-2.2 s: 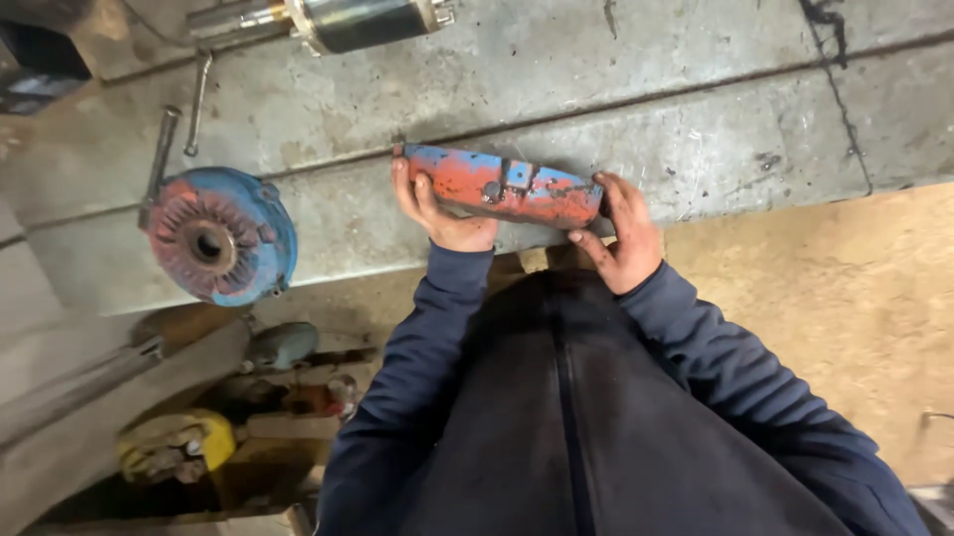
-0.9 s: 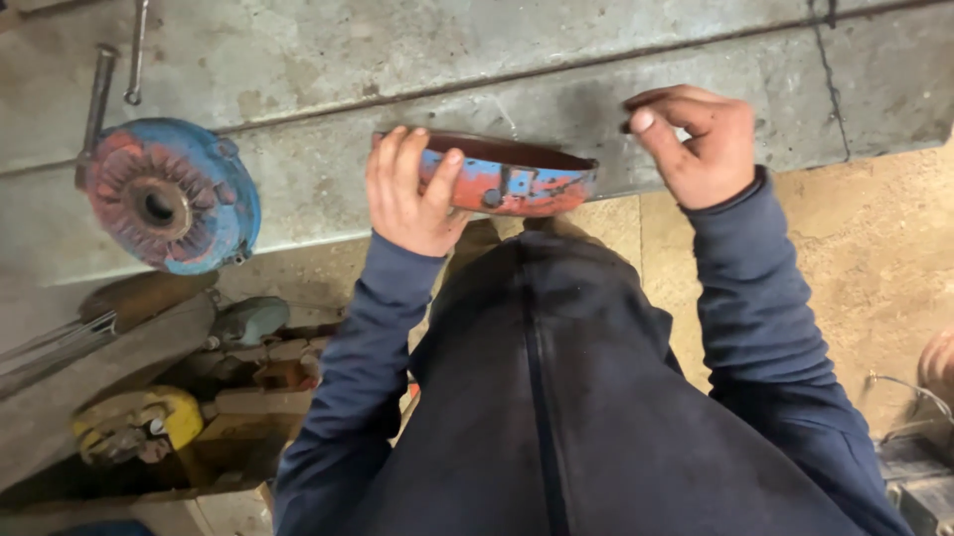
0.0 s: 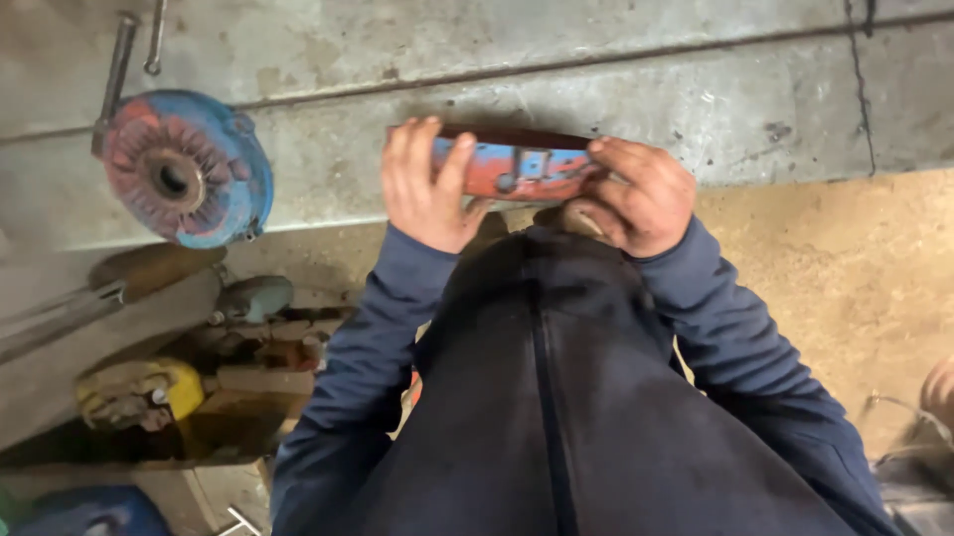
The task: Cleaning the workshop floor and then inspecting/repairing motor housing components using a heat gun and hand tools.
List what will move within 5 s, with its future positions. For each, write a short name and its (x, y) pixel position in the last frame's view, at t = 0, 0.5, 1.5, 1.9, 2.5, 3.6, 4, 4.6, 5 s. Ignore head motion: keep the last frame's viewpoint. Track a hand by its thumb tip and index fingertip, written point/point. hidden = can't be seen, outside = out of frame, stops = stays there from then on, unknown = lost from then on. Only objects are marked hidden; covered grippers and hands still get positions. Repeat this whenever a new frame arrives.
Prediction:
red and blue motor end cover with smooth grey face: (510, 164) (561, 166) (552, 148) (541, 159) (543, 151) (549, 151) (557, 156) (552, 156) (560, 148)
left hand: (484, 186)/(457, 134) (554, 202)/(539, 133) (546, 188)/(538, 113) (536, 187)/(534, 118) stops
right hand: (568, 207)/(587, 181) (595, 191)/(601, 174) (616, 173)/(595, 152) (606, 181)/(592, 153) (593, 175)/(598, 154) (588, 159)/(596, 142) (586, 169)/(604, 153) (582, 181)/(599, 151) (632, 214)/(655, 173)

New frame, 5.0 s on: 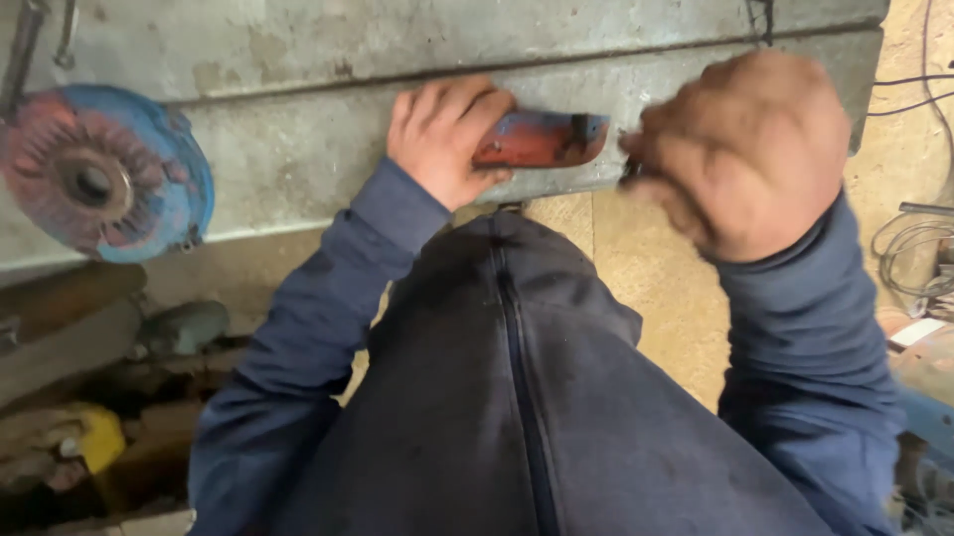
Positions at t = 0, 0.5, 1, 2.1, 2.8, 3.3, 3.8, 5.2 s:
red and blue motor end cover with smooth grey face: (529, 140) (504, 159) (525, 99) (517, 91) (551, 102) (556, 113) (591, 126) (663, 93)
left hand: (503, 182)/(509, 108) (490, 200)/(412, 96) (491, 113)/outside (451, 94)/outside (486, 141)/(462, 71) (485, 159)/(459, 109) (527, 174)/(486, 115) (559, 142)/(544, 95)
right hand: (613, 188)/(635, 146) (589, 199)/(615, 137) (566, 191)/(587, 155) (580, 189)/(594, 140) (618, 95)/(643, 38) (625, 124)/(650, 67) (680, 142)/(694, 80) (759, 113)/(744, 81)

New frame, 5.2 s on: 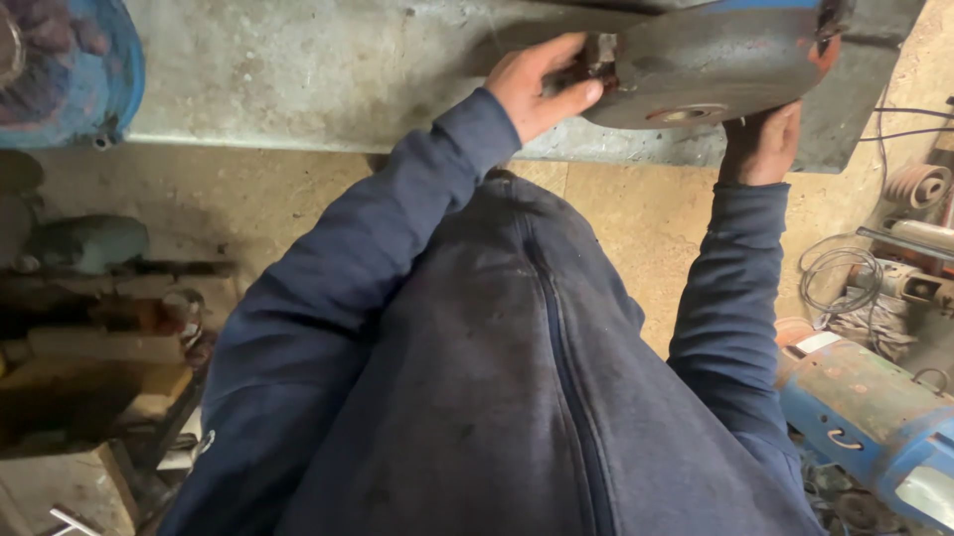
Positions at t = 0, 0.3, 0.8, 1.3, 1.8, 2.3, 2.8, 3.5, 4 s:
red and blue motor end cover with smooth grey face: (713, 63) (677, 48) (490, 53) (495, 81) (514, 76) (505, 69) stops
left hand: (593, 97)/(585, 38) (578, 86)/outside (419, 0)/outside (517, 9)/outside (556, 24)/outside (377, 91)/(378, 67) (514, 153)/(526, 142) outside (868, 84)/(914, 112)
right hand: (795, 107)/(784, 70) (791, 76)/(791, 41) (562, 110)/(574, 112) (512, 164)/(501, 178) (492, 170)/(482, 180) (516, 217)/(522, 213) (651, 192)/(662, 161) (889, 244)/(904, 152) outside

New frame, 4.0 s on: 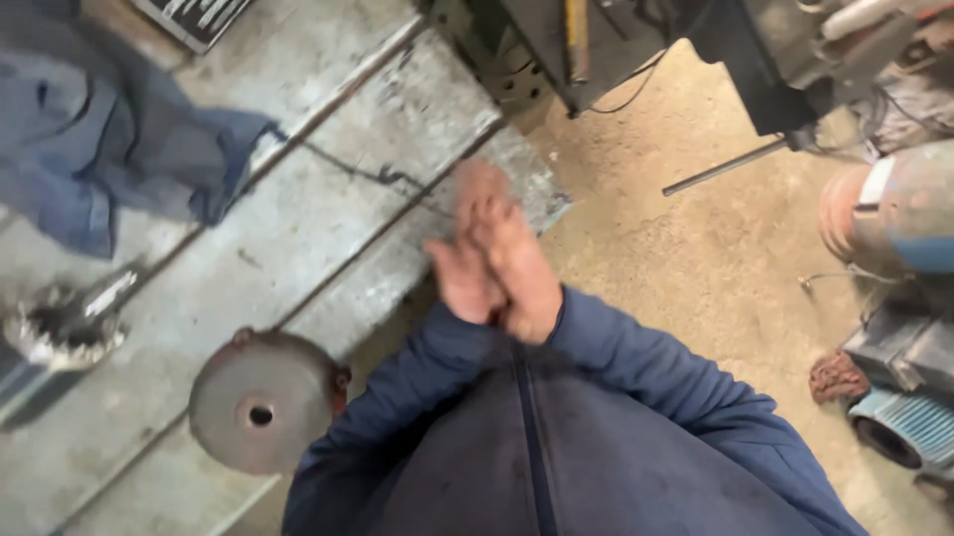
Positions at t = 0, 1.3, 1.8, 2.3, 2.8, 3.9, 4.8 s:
yellow heat gun: hidden outside outside (597, 424) (662, 391) (577, 484) (436, 524)
left hand: (429, 247)/(486, 220) outside outside (655, 441)/(613, 433) (707, 439)/(684, 398) (682, 508)/(654, 471) outside
right hand: (493, 300)/(477, 234) (704, 237)/(694, 239) (685, 209)/(678, 213) (639, 284)/(625, 276) (657, 347)/(651, 335) unknown

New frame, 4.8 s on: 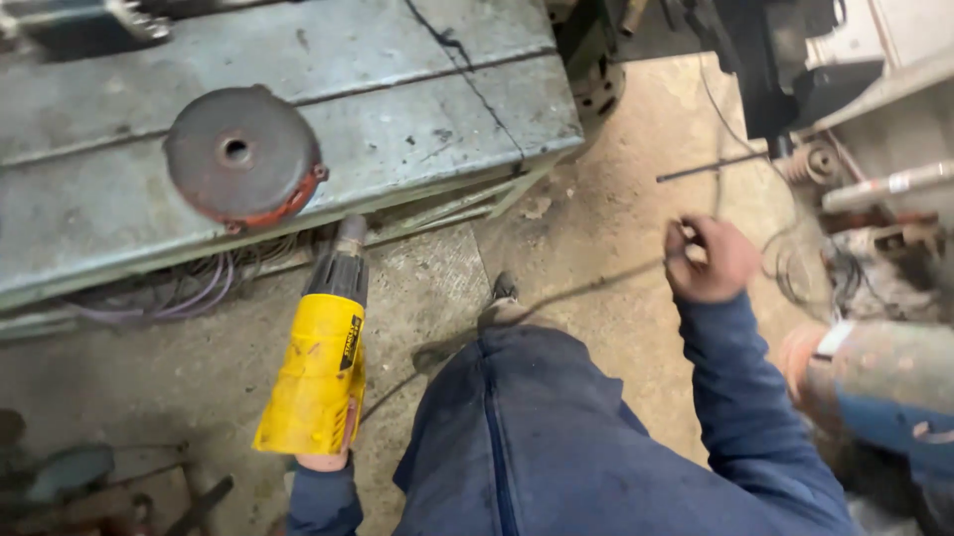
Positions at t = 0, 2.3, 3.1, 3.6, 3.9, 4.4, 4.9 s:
yellow heat gun: (320, 350) (372, 292) (370, 316) (381, 297) stops
dark-handled metal knife: hidden hidden (395, 279) (384, 262) (381, 152) outside (398, 170)
left hand: (351, 394)/(314, 362) (389, 337)/(383, 312) (358, 364)/(367, 339) (350, 312)/(387, 284) (350, 305)/(386, 285) (356, 298)/(399, 288) (352, 300)/(387, 285)
right hand: (673, 223)/(684, 218) (631, 66)/(621, 64) (393, 293)/(383, 300) (422, 263)/(403, 276) (403, 155)/(408, 159) (406, 43)/(410, 49) (420, 171)/(415, 158)

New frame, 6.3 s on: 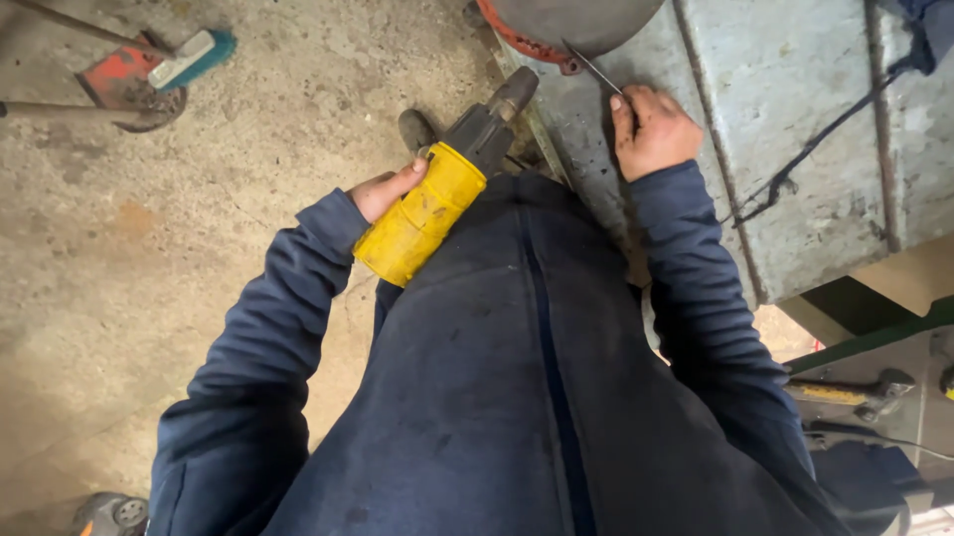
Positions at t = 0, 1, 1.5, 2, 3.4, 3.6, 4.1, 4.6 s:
dark-handled metal knife: (605, 80) (605, 79) (595, 78) (604, 77) (585, 75) stops
right hand: (616, 94)/(625, 92) (622, 98)/(624, 90) (618, 90)/(622, 87) (619, 88)/(622, 83) (597, 90)/(604, 83) (598, 89)/(605, 84) (599, 86)/(605, 81) (590, 94)/(597, 88)

